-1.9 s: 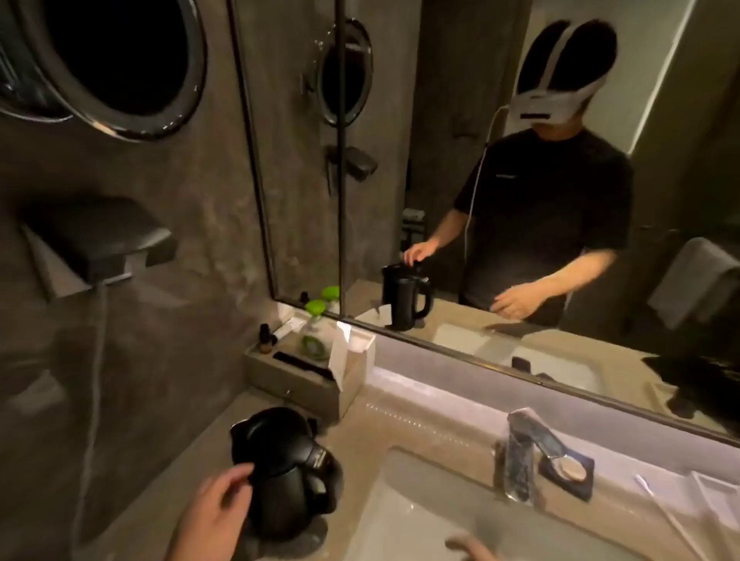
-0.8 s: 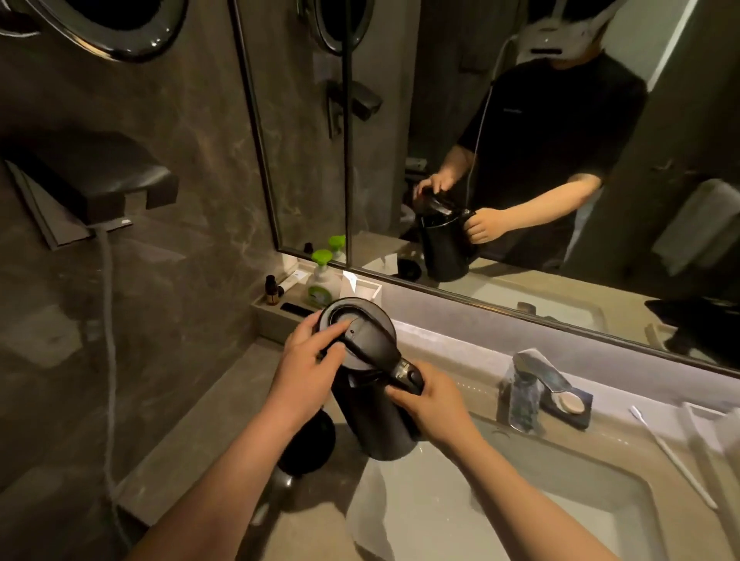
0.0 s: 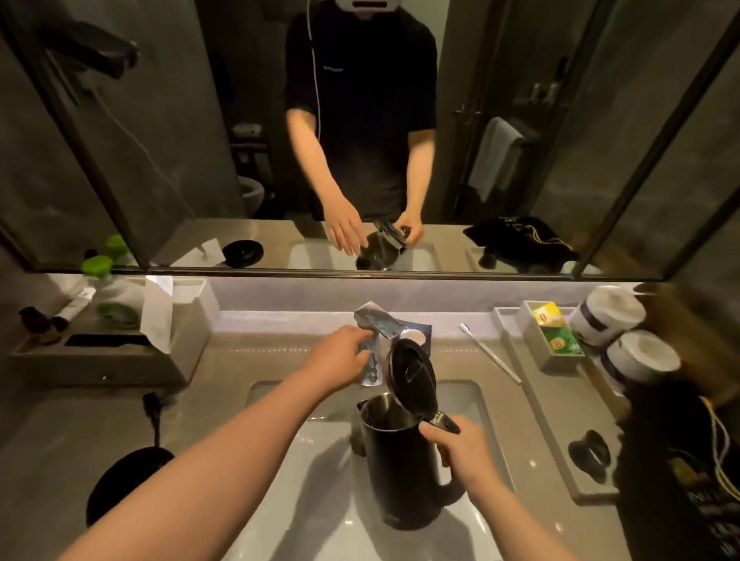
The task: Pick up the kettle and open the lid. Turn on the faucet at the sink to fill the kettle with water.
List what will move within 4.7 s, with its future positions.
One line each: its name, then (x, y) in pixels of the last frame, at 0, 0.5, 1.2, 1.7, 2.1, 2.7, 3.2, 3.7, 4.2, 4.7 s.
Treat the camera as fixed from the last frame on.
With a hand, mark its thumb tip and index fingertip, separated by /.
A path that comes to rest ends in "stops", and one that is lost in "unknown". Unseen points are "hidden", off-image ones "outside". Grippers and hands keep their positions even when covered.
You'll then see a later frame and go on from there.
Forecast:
black electric kettle: (402, 453) (383, 429) (381, 427) (375, 426) (376, 431) stops
left hand: (367, 350)/(373, 331) (382, 334)/(386, 318) (386, 323)/(381, 324) (369, 327)/(380, 318) (369, 332)/(381, 318) (364, 341)/(377, 312) stops
right hand: (420, 428)/(434, 440) (406, 409)/(416, 419) (407, 403)/(410, 413) (399, 403)/(403, 411) (400, 409)/(403, 415) (400, 412)/(405, 420) (400, 412)/(404, 422) stops

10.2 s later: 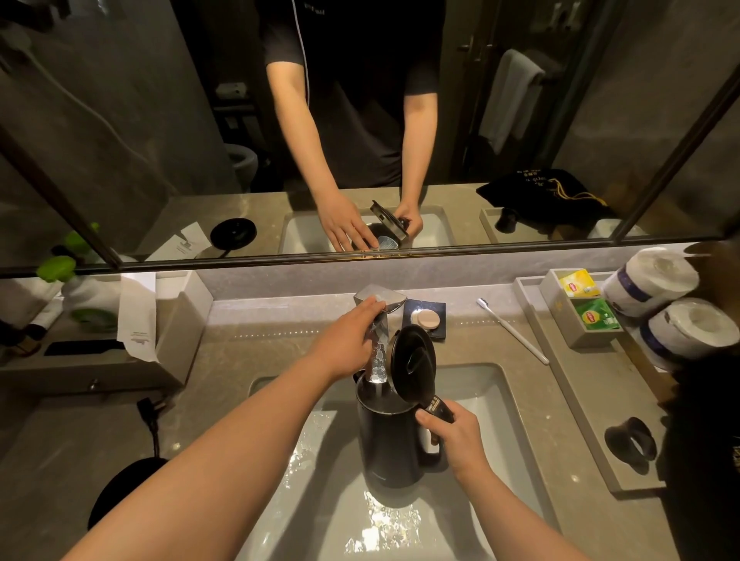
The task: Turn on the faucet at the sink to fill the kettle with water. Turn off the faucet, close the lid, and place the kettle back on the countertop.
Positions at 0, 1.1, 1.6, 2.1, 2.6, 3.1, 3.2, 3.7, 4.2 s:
black electric kettle: (392, 429) (391, 428) (391, 428) (397, 438) (449, 477) (435, 454) (424, 452) (305, 456) (90, 508)
left hand: (369, 339)/(382, 297) (364, 328)/(384, 298) (365, 333)/(384, 300) (380, 325)/(391, 309) (450, 382)/(464, 350) (388, 387)/(401, 361) (376, 385)/(388, 358) (241, 399)/(261, 387) outside/(18, 471)
right hand: (416, 412)/(421, 417) (417, 413)/(422, 417) (416, 413)/(421, 418) (424, 426)/(430, 430) (472, 462)/(486, 471) (484, 445)/(491, 452) (473, 442)/(481, 447) (350, 441)/(362, 427) (148, 472)/(151, 451)

